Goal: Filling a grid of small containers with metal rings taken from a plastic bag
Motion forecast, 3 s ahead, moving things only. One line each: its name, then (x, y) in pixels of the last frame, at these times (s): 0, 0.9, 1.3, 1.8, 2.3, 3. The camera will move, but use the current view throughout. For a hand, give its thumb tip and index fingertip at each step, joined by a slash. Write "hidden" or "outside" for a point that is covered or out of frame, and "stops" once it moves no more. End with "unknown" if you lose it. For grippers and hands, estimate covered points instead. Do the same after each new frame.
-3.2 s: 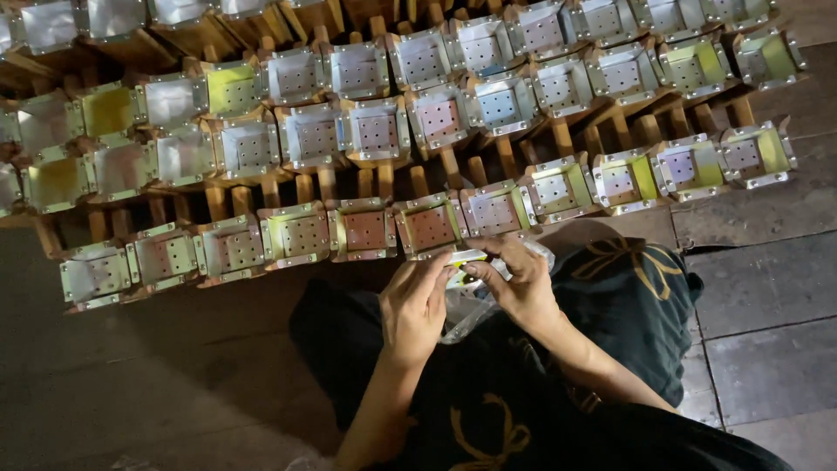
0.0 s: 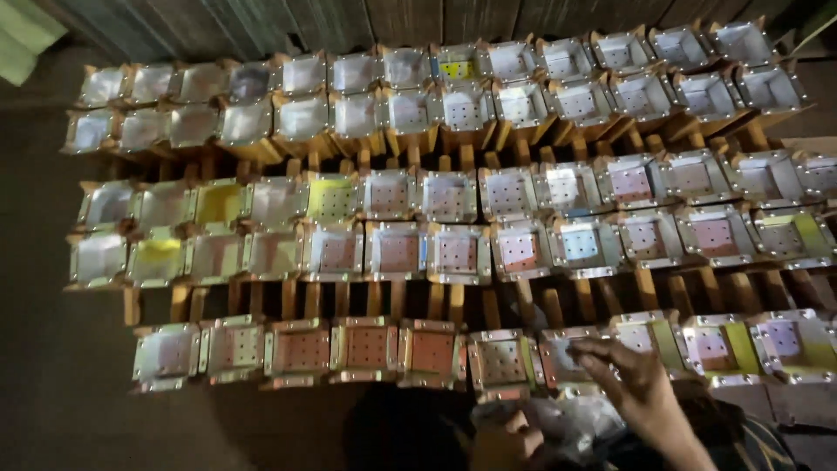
clear plastic bag: (565, 425) outside stops
left hand: (548, 447)/(540, 440) (505, 437)/(507, 428) (501, 442)/(494, 413) (526, 440)/(531, 426) (529, 439)/(532, 429) (523, 426)/(517, 402)
right hand: (582, 361)/(570, 349) (568, 432)/(559, 392) (545, 439)/(548, 396) (547, 440)/(542, 433) (545, 437)/(542, 434) (548, 428)/(541, 413)

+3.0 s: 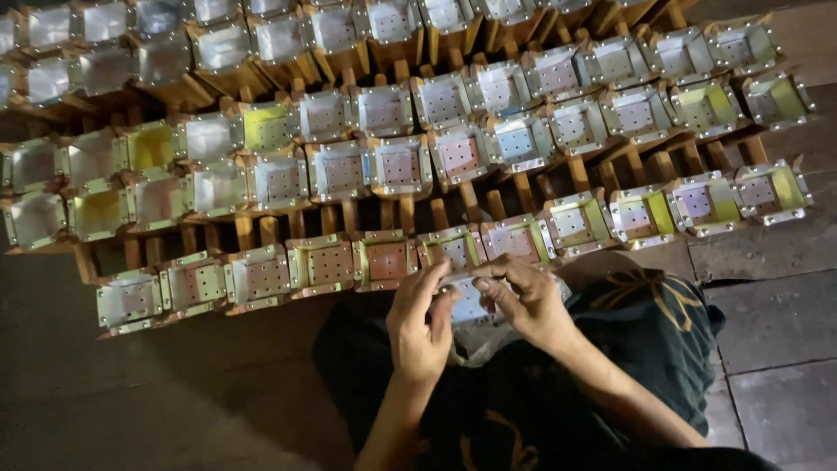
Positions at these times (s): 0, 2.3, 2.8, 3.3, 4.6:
silver perforated metal plate: (467, 297) outside outside outside hidden
clear plastic bag: (484, 334) hidden hidden (526, 311) (522, 316)
right hand: (477, 285)/(471, 275) outside outside/(366, 8) (421, 138)/(418, 157) (516, 350)/(515, 348)

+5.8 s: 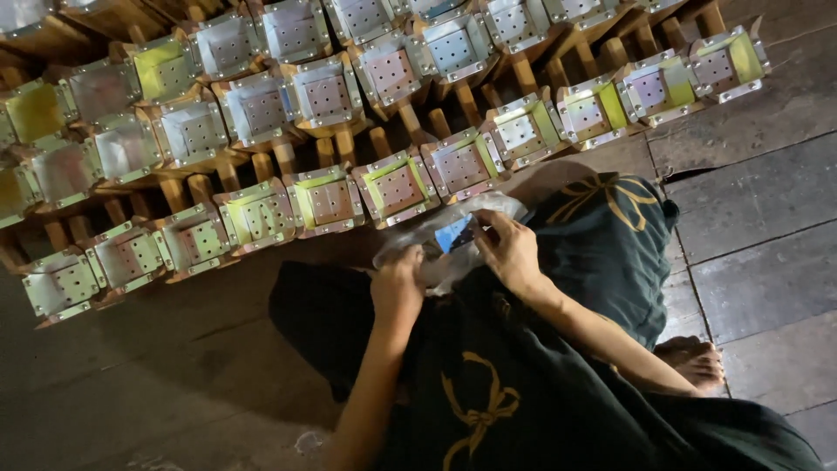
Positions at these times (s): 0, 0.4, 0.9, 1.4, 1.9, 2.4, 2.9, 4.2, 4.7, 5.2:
silver perforated metal plate: (455, 233) (442, 262) (443, 249) (442, 248) (426, 230) (416, 232) (413, 233) outside outside outside
clear plastic bag: (445, 242) (454, 230) (454, 230) (454, 230) (454, 230) (454, 230) (454, 230) hidden hidden (435, 209)
left hand: (420, 259)/(419, 251) (419, 252)/(406, 223) (429, 256)/(434, 241) (425, 251)/(429, 242) (405, 243)/(394, 236) (406, 242)/(402, 227) (396, 243)/(398, 233) unknown
right hand: (475, 230)/(474, 220) (434, 295)/(439, 279) (450, 255)/(444, 241) (442, 247)/(441, 244) (436, 252)/(453, 212) (425, 244)/(422, 223) (411, 236)/(415, 234) outside outside outside

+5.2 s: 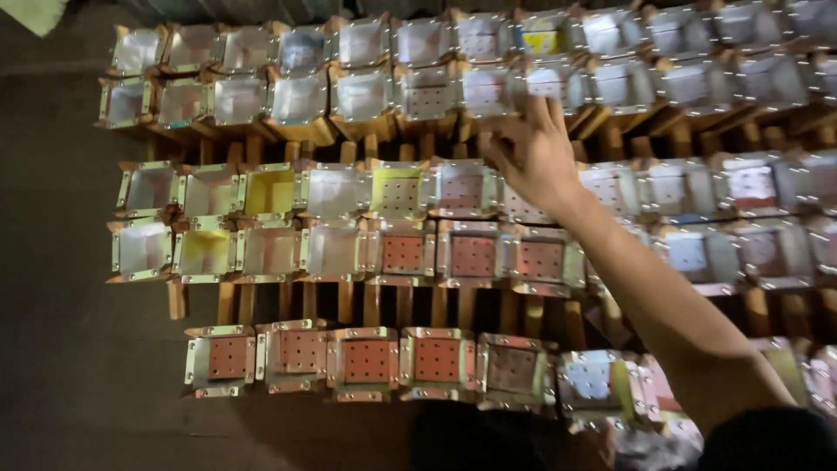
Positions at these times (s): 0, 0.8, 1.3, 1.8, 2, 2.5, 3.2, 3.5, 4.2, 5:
clear plastic bag: (643, 445) (627, 448) (656, 467) (625, 440) (633, 441) (625, 436) (646, 454) (649, 470) outside outside
left hand: (616, 456)/(618, 452) (588, 446)/(590, 432) (610, 467)/(614, 454) (601, 469)/(599, 446) outside/(599, 437) outside/(598, 435) (599, 470)/(598, 424) outside/(602, 453) outside outside/(613, 470)
right hand: (483, 144)/(483, 130) (636, 467)/(633, 446) (617, 463)/(626, 464) (598, 437)/(610, 432) (599, 451)/(617, 427) (590, 439)/(608, 408) (606, 444)/(609, 435) outside outside outside

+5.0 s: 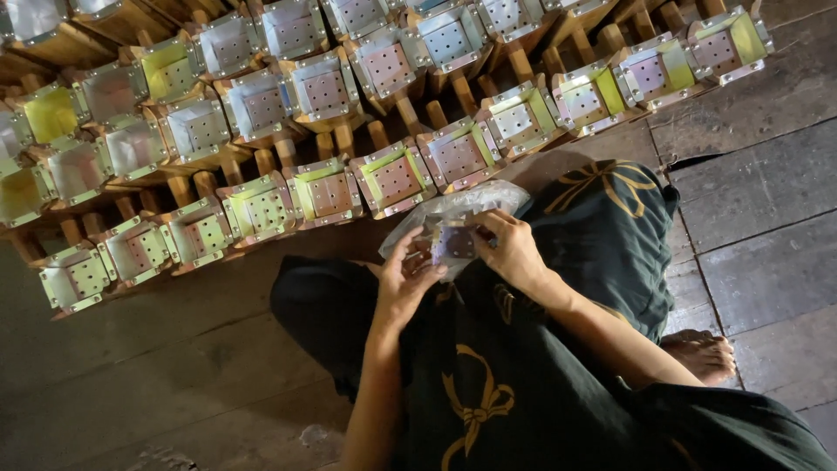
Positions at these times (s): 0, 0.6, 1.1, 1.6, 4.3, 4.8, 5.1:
silver perforated metal plate: (455, 242) (436, 241) (440, 239) (442, 236) outside outside outside
left hand: (447, 270)/(419, 229) (443, 253)/(413, 222) (433, 243)/(432, 237) (433, 238)/(432, 236) unknown
right hand: (473, 234)/(467, 223) (442, 245)/(442, 231) (444, 240)/(444, 235) (442, 236)/(444, 233) outside outside outside

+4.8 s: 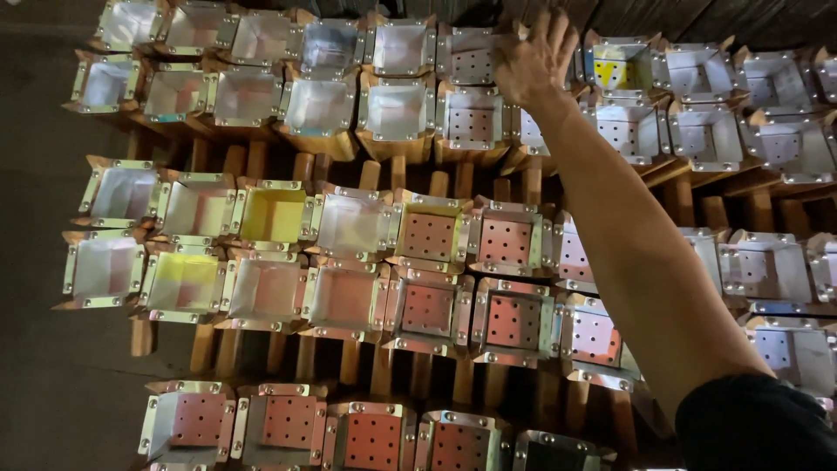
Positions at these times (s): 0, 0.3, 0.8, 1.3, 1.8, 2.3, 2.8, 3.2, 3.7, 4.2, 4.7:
right hand: (488, 43)/(499, 21) (503, 49)/(496, 45) outside outside outside outside outside outside outside outside outside

